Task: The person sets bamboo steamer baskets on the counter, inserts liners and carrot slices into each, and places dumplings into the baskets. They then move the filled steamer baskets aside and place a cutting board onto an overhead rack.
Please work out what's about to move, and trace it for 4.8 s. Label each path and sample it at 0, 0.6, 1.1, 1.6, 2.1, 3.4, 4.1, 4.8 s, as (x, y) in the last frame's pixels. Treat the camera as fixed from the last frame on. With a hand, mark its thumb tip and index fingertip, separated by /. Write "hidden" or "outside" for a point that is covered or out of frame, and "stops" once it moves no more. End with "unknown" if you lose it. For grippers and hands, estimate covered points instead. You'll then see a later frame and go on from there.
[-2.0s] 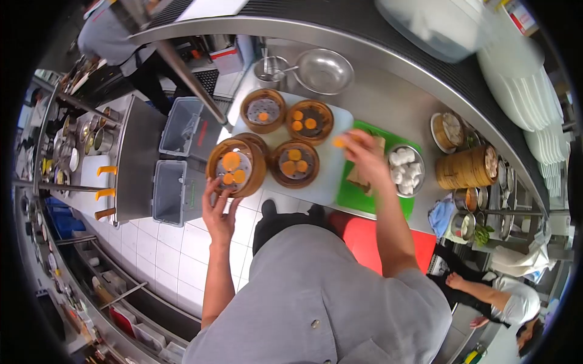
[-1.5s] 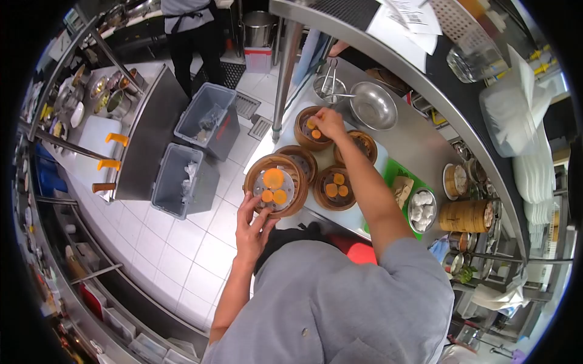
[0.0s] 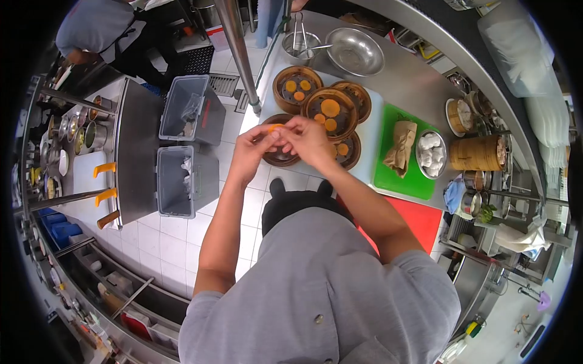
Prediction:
round carrot slice: (273, 129) hidden hidden hidden (284, 145) stops
round carrot slice: hidden hidden hidden hidden (477, 185) (473, 177) (355, 166) (316, 148)
left hand: (277, 133)/(279, 129) (292, 143)/(285, 131) (370, 160)/(371, 152) (382, 187)/(388, 181) (377, 191)/(382, 184) (346, 200)/(353, 192) (300, 165)/(299, 160) (280, 130)/(282, 126)
right hand: (278, 129)/(283, 133) (452, 180)/(454, 178) (477, 181)/(476, 180) (474, 179)/(472, 178) (481, 178)/(478, 178) (485, 184)/(480, 178) (362, 165)/(358, 164) (298, 145)/(296, 133)

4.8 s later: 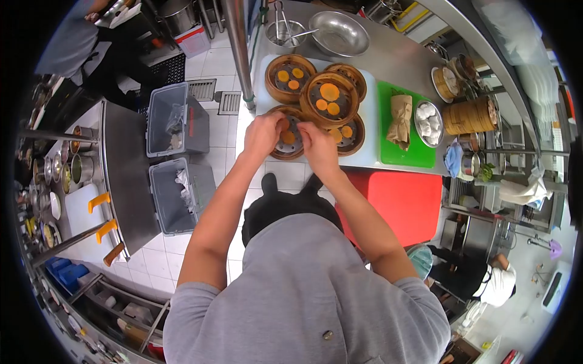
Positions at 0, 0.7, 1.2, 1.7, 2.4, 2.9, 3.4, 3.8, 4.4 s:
round carrot slice: (324, 134) (283, 125) (297, 128) stops
white dumpling: hidden hidden hidden hidden (460, 142) (483, 150) (439, 136) (485, 136) (447, 124)
white dumpling: hidden hidden hidden hidden (464, 149) (487, 155) (488, 148) (490, 143) (443, 147)
white dumpling: hidden hidden hidden hidden (463, 156) (485, 159) (487, 152) (488, 147) hidden
left hand: (282, 122)/(283, 118) (285, 144)/(289, 136) (321, 137)/(326, 126) (427, 152)/(430, 141) (435, 160)/(438, 152) (427, 155)/(428, 147) (417, 158)/(417, 151) (416, 162)/(416, 154) (420, 157)/(419, 150)
right hand: (305, 134)/(301, 122) (298, 140)/(294, 131) (434, 138)/(443, 127) (422, 112)/(431, 104) (470, 150)/(459, 142) (486, 149)/(490, 147) (446, 139)/(450, 136) (487, 138)/(497, 138) (441, 149)/(450, 143)

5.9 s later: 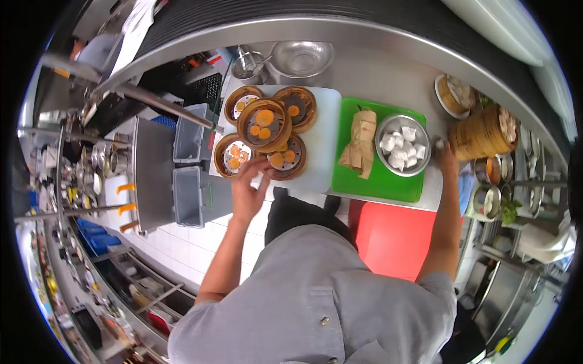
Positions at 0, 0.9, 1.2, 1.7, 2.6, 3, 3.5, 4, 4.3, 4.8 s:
bamboo steamer basket: (264, 125) (264, 125) (264, 125) (264, 125) (264, 125) (264, 125) (265, 126) (299, 114) (413, 122) (468, 179)
blue cloth: (465, 187) (465, 187) (465, 187) (465, 187) (465, 187) (465, 187) (465, 187) (465, 187) (464, 186) (436, 195)
white dumpling: (440, 145) (239, 128) (241, 132) (244, 127) (245, 125) (241, 124) (254, 126) (279, 114) (394, 109) (462, 169)
white dumpling: hidden (263, 116) (265, 119) (261, 114) (262, 111) (262, 111) (263, 112) (301, 99) (422, 106) (475, 173)
white dumpling: hidden hidden hidden hidden (258, 127) (252, 131) (265, 133) (298, 127) (410, 132) (464, 184)
left hand: (269, 172)/(268, 164) (247, 134)/(243, 118) (247, 137)/(243, 120) (249, 135)/(246, 120) (248, 134)/(244, 117) (239, 134)/(234, 116) (246, 134)/(242, 121) (268, 121)/(264, 105) (388, 114)/(378, 101) (463, 171)/(451, 153)
right hand: (437, 150)/(445, 142) (256, 124)/(256, 107) (263, 129)/(255, 109) (264, 121)/(256, 107) (261, 136)/(264, 117) (253, 139)/(258, 122) (267, 122)/(265, 105) (413, 136)/(415, 130) (456, 181)/(462, 177) (434, 209)/(435, 197)

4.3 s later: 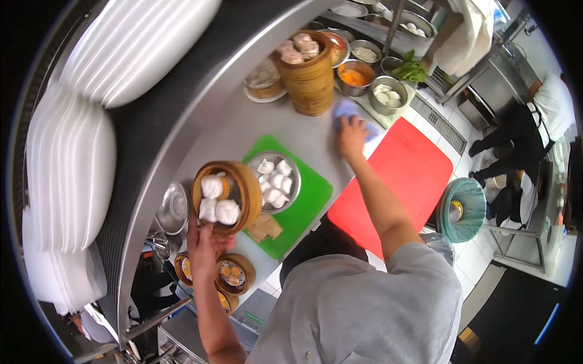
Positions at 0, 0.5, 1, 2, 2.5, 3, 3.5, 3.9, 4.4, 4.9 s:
bamboo steamer basket: (226, 197) (341, 120) (346, 117) stops
blue cloth: (353, 120) (344, 158) (345, 159) (342, 167) stops
white dumpling: (209, 210) (329, 122) (339, 118) stops
white dumpling: (212, 187) (339, 108) (344, 105) stops
white dumpling: (228, 212) (344, 128) (352, 121) stops
white dumpling: hidden hidden hidden (252, 209) (258, 239) (237, 263) (234, 273) (215, 302) (226, 291) (229, 282)
white dumpling: hidden hidden hidden (280, 139) (296, 143) (295, 114) (293, 130) (251, 155) (222, 275) (222, 275)
white dumpling: hidden hidden hidden (288, 141) hidden hidden hidden hidden hidden (238, 266)
left hand: (208, 222)/(203, 211) (328, 125)/(309, 124) (303, 156)/(300, 146) (263, 211)/(253, 198) (264, 237)/(255, 228) (244, 262)/(234, 253) (241, 271)/(231, 264) (218, 301)/(213, 297) (228, 290)/(219, 288) (230, 287)/(226, 283)
right hand: (342, 129)/(343, 119) (354, 172)/(343, 164) (324, 171)/(312, 161) (286, 142)/(269, 132) (302, 151)/(293, 137) (292, 127)/(283, 117) (294, 139)/(288, 124) (245, 171)/(243, 160) (219, 281)/(211, 276) (236, 276)/(228, 267)

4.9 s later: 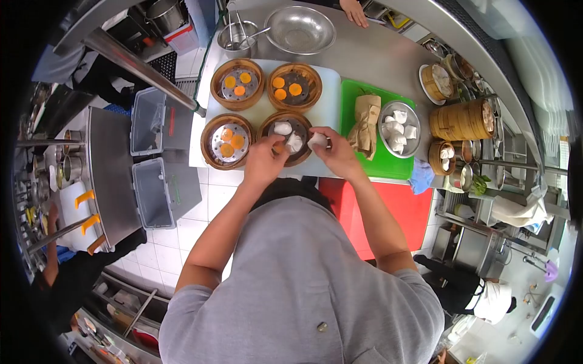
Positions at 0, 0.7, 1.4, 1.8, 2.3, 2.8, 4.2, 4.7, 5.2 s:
white dumpling: (293, 143) (279, 146) stops
white dumpling: (317, 141) (297, 136) stops
white dumpling: hidden hidden (397, 133) (435, 148) (430, 152) (420, 142) hidden (417, 139) (426, 150)
left hand: (289, 149)/(283, 140) (285, 153)/(273, 141) (295, 154)/(274, 139) (306, 136)/(312, 114) (300, 137)/(311, 123) (302, 142)/(309, 131) (303, 139)/(301, 133) (320, 142)/(319, 136) (428, 146)/(418, 141)
right hand: (313, 148)/(312, 132) (300, 141)/(302, 125) (397, 139)/(409, 130) (445, 146)/(440, 137) (426, 147)/(436, 146) (418, 145)/(428, 137) (427, 133)/(436, 129) (415, 141)/(424, 137) (423, 159)/(440, 144)

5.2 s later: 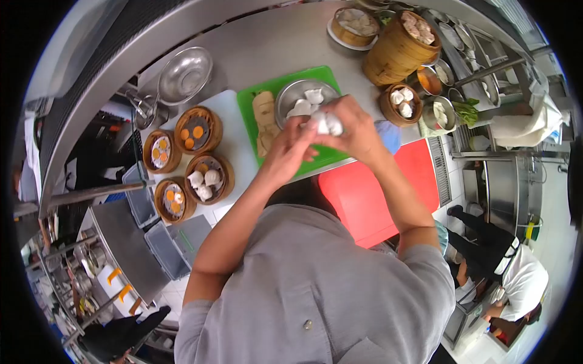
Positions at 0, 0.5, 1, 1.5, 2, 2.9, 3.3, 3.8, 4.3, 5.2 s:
white dumpling: (320, 123) (255, 149) (208, 171) (183, 139) (188, 140) (179, 144) stops
white dumpling: (333, 126) (324, 163) (284, 146) (193, 125) (197, 128) stops
white dumpling: hidden hidden hidden hidden hidden (204, 104) (191, 127) (189, 137) (196, 127) hidden
left hand: (307, 122)/(307, 118) (308, 148)/(317, 155) (217, 176)/(212, 162) (188, 144)/(180, 136) (192, 140)/(183, 137) (178, 149)/(175, 147) (191, 152)/(186, 149) (186, 150)/(183, 146) (177, 136)/(178, 134) (172, 135)/(172, 125)
right hand: (313, 139)/(326, 108) (304, 169)/(313, 153) (282, 153)/(275, 133) (197, 132)/(187, 121) (199, 131)/(192, 112) (200, 112)/(201, 98) (185, 137)/(189, 124) (194, 146)/(190, 130) (201, 137)/(194, 119) (189, 116)/(193, 105)

